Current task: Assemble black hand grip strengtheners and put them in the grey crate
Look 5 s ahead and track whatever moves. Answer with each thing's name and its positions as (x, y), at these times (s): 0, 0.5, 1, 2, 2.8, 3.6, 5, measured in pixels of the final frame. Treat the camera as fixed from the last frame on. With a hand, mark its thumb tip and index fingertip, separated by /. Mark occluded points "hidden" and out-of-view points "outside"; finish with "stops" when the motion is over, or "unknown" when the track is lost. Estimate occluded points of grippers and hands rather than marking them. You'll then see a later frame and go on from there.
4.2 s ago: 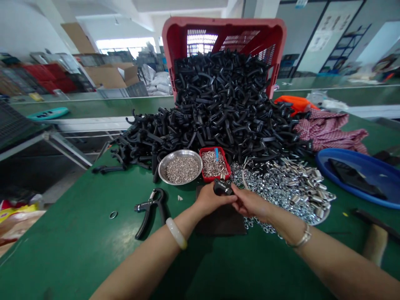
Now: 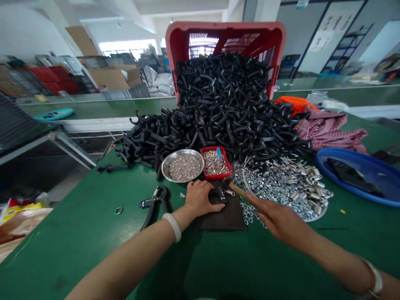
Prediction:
black grip handle with metal spring: (219, 193) (206, 185) (224, 181) (215, 183) (230, 187) (229, 189) (225, 194)
plain black grip handle: hidden hidden hidden (191, 178) (216, 178) (220, 184) (226, 183)
wooden-handled hammer: (248, 198) (351, 227) stops
left hand: (224, 206)/(214, 189) (219, 193)/(208, 184) (232, 194)/(217, 173) (194, 163)/(197, 171) (221, 175)/(226, 182) (222, 175)/(224, 187) (228, 209)/(224, 180)

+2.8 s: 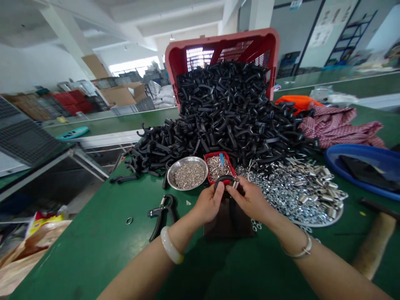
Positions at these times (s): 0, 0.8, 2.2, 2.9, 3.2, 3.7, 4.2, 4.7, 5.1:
black grip handle with metal spring: (232, 193) (231, 196) (229, 201) (224, 204) (224, 204) (226, 204) stops
plain black grip handle: (218, 185) (222, 191) (229, 189) (220, 192) (220, 192) (225, 192) (228, 191) stops
left hand: (222, 182)/(228, 188) (223, 182)/(227, 194) (233, 216)/(227, 186) (215, 169)/(212, 169) (213, 167)/(213, 168) (224, 187)/(222, 189) (228, 193)/(226, 193) (230, 193)/(229, 194) (232, 220)/(228, 194)
right hand: (228, 187)/(229, 186) (228, 191)/(230, 199) (224, 175)/(224, 174) (233, 171)/(233, 171) (244, 193)/(241, 195) (243, 198)/(240, 202) (242, 198)/(238, 197) (244, 199)/(238, 197) (245, 203)/(238, 196)

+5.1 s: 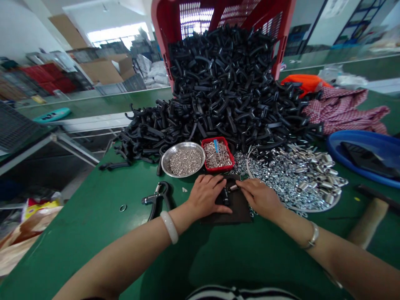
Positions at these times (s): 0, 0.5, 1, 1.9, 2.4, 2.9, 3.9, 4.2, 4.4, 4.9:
black grip handle with metal spring: (226, 193) (226, 191) (226, 190) (225, 191) (225, 191) (224, 188) (219, 182) stops
plain black grip handle: (228, 178) (230, 178) (230, 177) (228, 178) (228, 178) (221, 192) (217, 198) stops
wooden-handled hammer: (369, 221) (368, 228) (356, 217) (277, 199) (321, 204) outside (379, 238) stops
small blue-handled tool: (217, 148) (217, 148) (217, 148) (217, 148) (217, 148) (217, 148) (216, 145) (224, 134) (238, 158) (242, 174)
left hand: (230, 207)/(227, 181) (229, 210)/(227, 174) (231, 210)/(226, 175) (230, 211)/(225, 175) (230, 212)/(226, 175) (229, 196)/(227, 181) (217, 183)/(216, 172) stops
right hand: (244, 190)/(236, 183) (329, 220)/(350, 202) (346, 255)/(360, 223) (296, 233)/(296, 203) (332, 242)/(336, 211) (329, 220)/(334, 193) (215, 149)/(216, 146) (221, 140)/(224, 136) (229, 159)/(234, 153) (230, 177)/(236, 172)

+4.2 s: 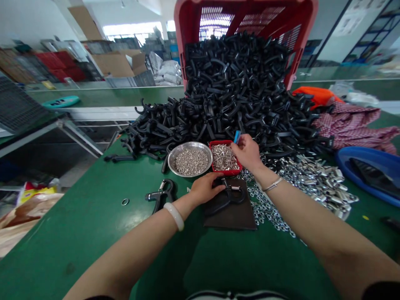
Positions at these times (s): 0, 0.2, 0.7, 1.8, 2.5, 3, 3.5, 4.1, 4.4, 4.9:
small blue-handled tool: (236, 138) (251, 164) (254, 181) (245, 174) (248, 181) (237, 177) (247, 178) (243, 177) (241, 176) (249, 179)
right hand: (233, 144)/(236, 140) (242, 165)/(246, 159) (240, 182)/(246, 178) (232, 178)/(240, 176) (237, 182)/(244, 178) (230, 181)/(235, 177) (233, 180)/(241, 177) unknown

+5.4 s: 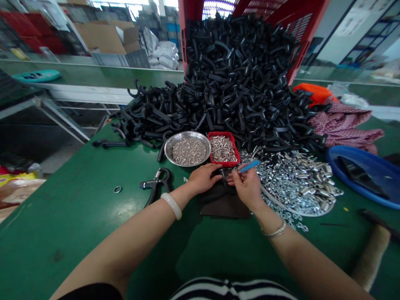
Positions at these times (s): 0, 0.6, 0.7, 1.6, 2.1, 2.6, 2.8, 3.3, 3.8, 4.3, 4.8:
small blue-handled tool: (247, 167) (254, 172) (249, 170) (244, 175) (231, 142) (224, 142) stops
left hand: (222, 176)/(222, 166) (221, 176)/(223, 165) (221, 176)/(223, 166) (221, 176)/(222, 166) (206, 159)/(204, 155) (190, 154)/(188, 154) (188, 154)/(187, 154) (193, 152)/(194, 151) (232, 172)/(233, 175) (237, 172)/(234, 173) (236, 181)/(231, 185)
right hand: (231, 171)/(239, 169) (237, 173)/(243, 172) (234, 173)/(240, 171) (234, 176)/(236, 175) (227, 153)/(232, 150) (194, 151)/(195, 152) (196, 151)/(195, 151) (202, 145)/(202, 145) (235, 169)/(235, 166) (238, 169)/(237, 164) (235, 178)/(234, 180)

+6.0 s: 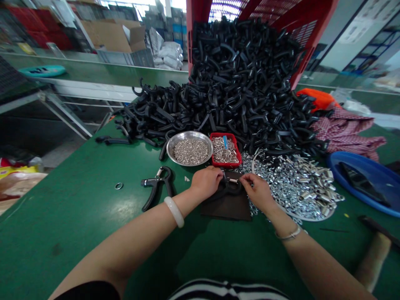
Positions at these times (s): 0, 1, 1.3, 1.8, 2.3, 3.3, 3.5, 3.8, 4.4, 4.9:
left hand: (221, 177)/(222, 177) (229, 173)/(228, 177) (233, 173)/(226, 180) (230, 176)/(226, 179) (234, 174)/(229, 176) (216, 175)/(218, 175) (215, 175)/(215, 173) (215, 177)/(217, 175) (224, 178)/(229, 163) (224, 184)/(239, 174)
right hand: (242, 179)/(241, 181) (233, 175)/(228, 171) (229, 176)/(228, 177) (232, 175)/(230, 176) (233, 175)/(231, 173) (228, 182)/(227, 183) (228, 183)/(227, 184) (229, 185)/(228, 185) (233, 195)/(227, 185) (235, 199)/(230, 189)

